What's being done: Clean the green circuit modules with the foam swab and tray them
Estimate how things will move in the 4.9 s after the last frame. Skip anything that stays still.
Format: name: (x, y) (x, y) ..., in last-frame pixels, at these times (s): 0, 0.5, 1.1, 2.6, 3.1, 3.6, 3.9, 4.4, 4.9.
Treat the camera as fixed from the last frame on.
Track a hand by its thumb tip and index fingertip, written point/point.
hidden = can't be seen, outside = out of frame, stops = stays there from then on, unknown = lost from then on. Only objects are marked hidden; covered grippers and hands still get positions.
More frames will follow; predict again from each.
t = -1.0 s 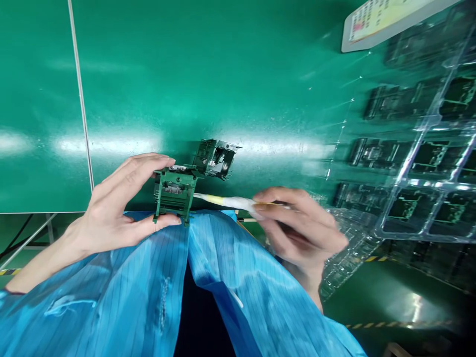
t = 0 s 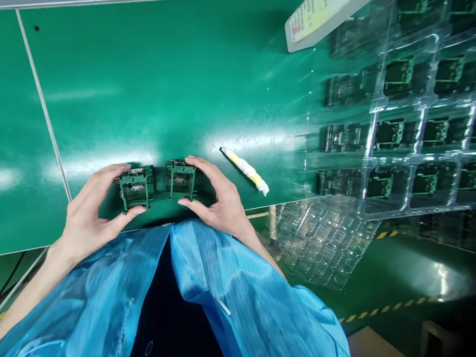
white and yellow foam swab: (245, 170) (245, 170) (224, 182) (216, 189) (217, 187) (250, 163) stops
green circuit module: (136, 187) (140, 182) (148, 185) (148, 185) (148, 185) (148, 185) (140, 183) (123, 190) (133, 193)
green circuit module: (181, 178) (172, 180) (173, 183) (173, 183) (173, 183) (173, 183) (169, 183) (151, 201) (175, 190)
left hand: (145, 205)/(129, 163) (148, 208)/(130, 158) (169, 208)/(171, 161) (168, 200)/(173, 163) (168, 199)/(173, 165) (131, 207)/(104, 145) (143, 201)/(134, 162) (131, 211)/(122, 164) (143, 211)/(125, 162)
right hand: (178, 197)/(182, 157) (167, 203)/(172, 159) (229, 188)/(227, 184) (226, 189)/(217, 190) (224, 187)/(214, 189) (197, 208)/(228, 151) (164, 198)/(168, 160) (145, 215)/(131, 175) (165, 210)/(175, 160)

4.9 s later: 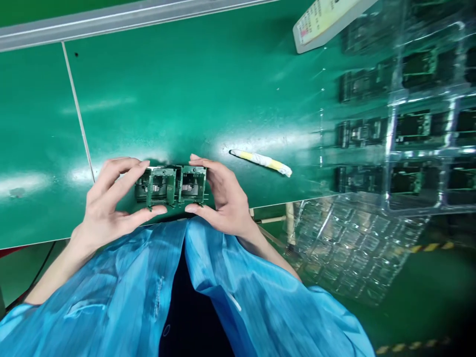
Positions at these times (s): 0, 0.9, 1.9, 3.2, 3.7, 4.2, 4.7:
green circuit module: (158, 186) (157, 193) hidden (134, 177) (144, 190) hidden outside
green circuit module: (192, 185) (189, 192) (254, 157) (172, 175) (158, 191) hidden outside
right hand: (182, 205)/(192, 159) (181, 213)/(192, 169) (229, 186)/(278, 154) (166, 184)/(172, 150) (152, 196)/(147, 171) unknown

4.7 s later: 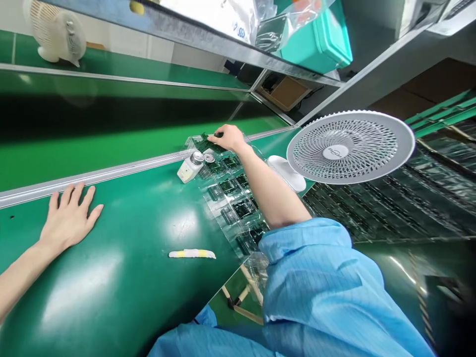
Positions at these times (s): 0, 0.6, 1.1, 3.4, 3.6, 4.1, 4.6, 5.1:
green circuit module: hidden hidden hidden (3, 307) (66, 296) (84, 300) (87, 300) (90, 304)
green circuit module: hidden hidden hidden (43, 297) (99, 303) (123, 293) stops
left hand: (101, 204)/(94, 188) (103, 198)/(96, 184) (107, 186)/(99, 173) (50, 317)/(33, 297) (91, 322)/(77, 304) (56, 327)/(44, 288) (78, 294)/(86, 285) (80, 295)/(88, 287)
right hand: (207, 138)/(212, 137) (207, 138)/(212, 137) (123, 150)/(131, 148) (62, 307)/(79, 258) (96, 339)/(114, 269) (122, 310)/(126, 264) (119, 309)/(124, 264) (119, 310)/(123, 266)

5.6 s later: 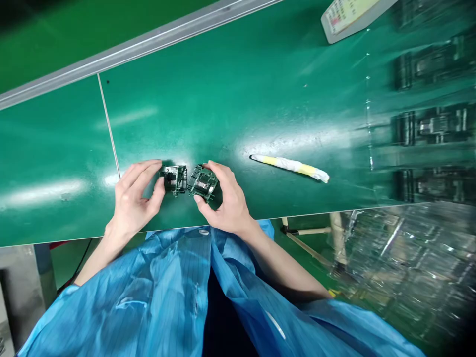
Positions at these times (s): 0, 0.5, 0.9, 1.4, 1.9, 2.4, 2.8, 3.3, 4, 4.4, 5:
green circuit module: (204, 182) (203, 184) (203, 183) (203, 184) (203, 183) (205, 184) (209, 189) (215, 207) (213, 211) (210, 213) (205, 211)
left hand: (161, 177)/(167, 165) (163, 177)/(171, 170) (165, 178)/(172, 172) (169, 181)/(173, 170) (170, 181)/(180, 175) (173, 183)/(181, 182) (174, 188)/(185, 172) (225, 203)/(229, 170) (225, 207)/(224, 177) (222, 210)/(219, 179) (219, 211)/(219, 181)
right hand: (199, 194)/(206, 159) (198, 194)/(206, 160) (198, 194)/(206, 159) (198, 195)/(205, 160) (198, 195)/(204, 160) (199, 195)/(205, 160) (200, 199)/(213, 156) (206, 218)/(235, 167) (203, 221)/(210, 186) (202, 222)/(208, 196) (204, 222)/(207, 198)

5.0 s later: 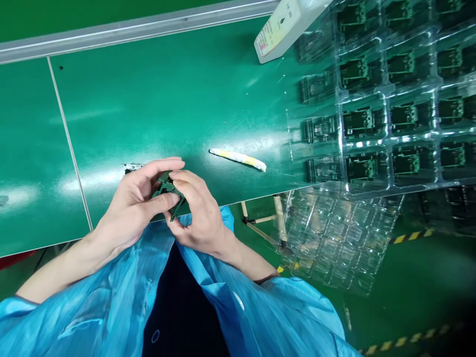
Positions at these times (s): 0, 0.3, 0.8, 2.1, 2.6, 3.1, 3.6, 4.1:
green circuit module: (132, 171) (132, 171) (132, 171) (138, 184) (134, 184) (135, 188) (145, 203) (140, 198)
green circuit module: (170, 193) (174, 195) (173, 195) (163, 188) (160, 189) (163, 192) (179, 191) (176, 194)
left hand: (181, 192)/(182, 165) (184, 190)/(181, 163) (177, 188)/(176, 163) (145, 205)/(138, 162) (145, 209)/(132, 163) (146, 209)/(133, 164) (161, 222)/(147, 166) (155, 223)/(137, 168)
right hand: (170, 207)/(170, 180) (166, 210)/(175, 179) (166, 211)/(173, 179) (154, 203)/(160, 162) (151, 205)/(159, 172) (156, 206)/(162, 172) (176, 217)/(179, 167) (173, 215)/(175, 166)

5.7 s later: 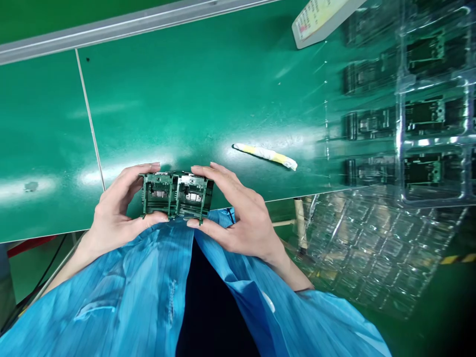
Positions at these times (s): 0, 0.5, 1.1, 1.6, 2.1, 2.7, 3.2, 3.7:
green circuit module: (157, 193) (160, 196) (143, 158) (133, 147) (132, 134) (128, 144) (144, 180) outside
green circuit module: (193, 196) (195, 199) (217, 157) (238, 146) (217, 120) (206, 128) (157, 182) hidden
left hand: (168, 216)/(154, 167) (168, 217)/(157, 169) (141, 170)/(142, 167) (114, 159)/(142, 204) (86, 100)/(145, 122) (82, 117)/(133, 128) unknown
right hand: (187, 216)/(192, 170) (189, 219)/(190, 170) (223, 174)/(211, 180) (234, 188)/(228, 190) (250, 96)/(221, 110) (216, 128)/(211, 112) (147, 185)/(144, 162) unknown

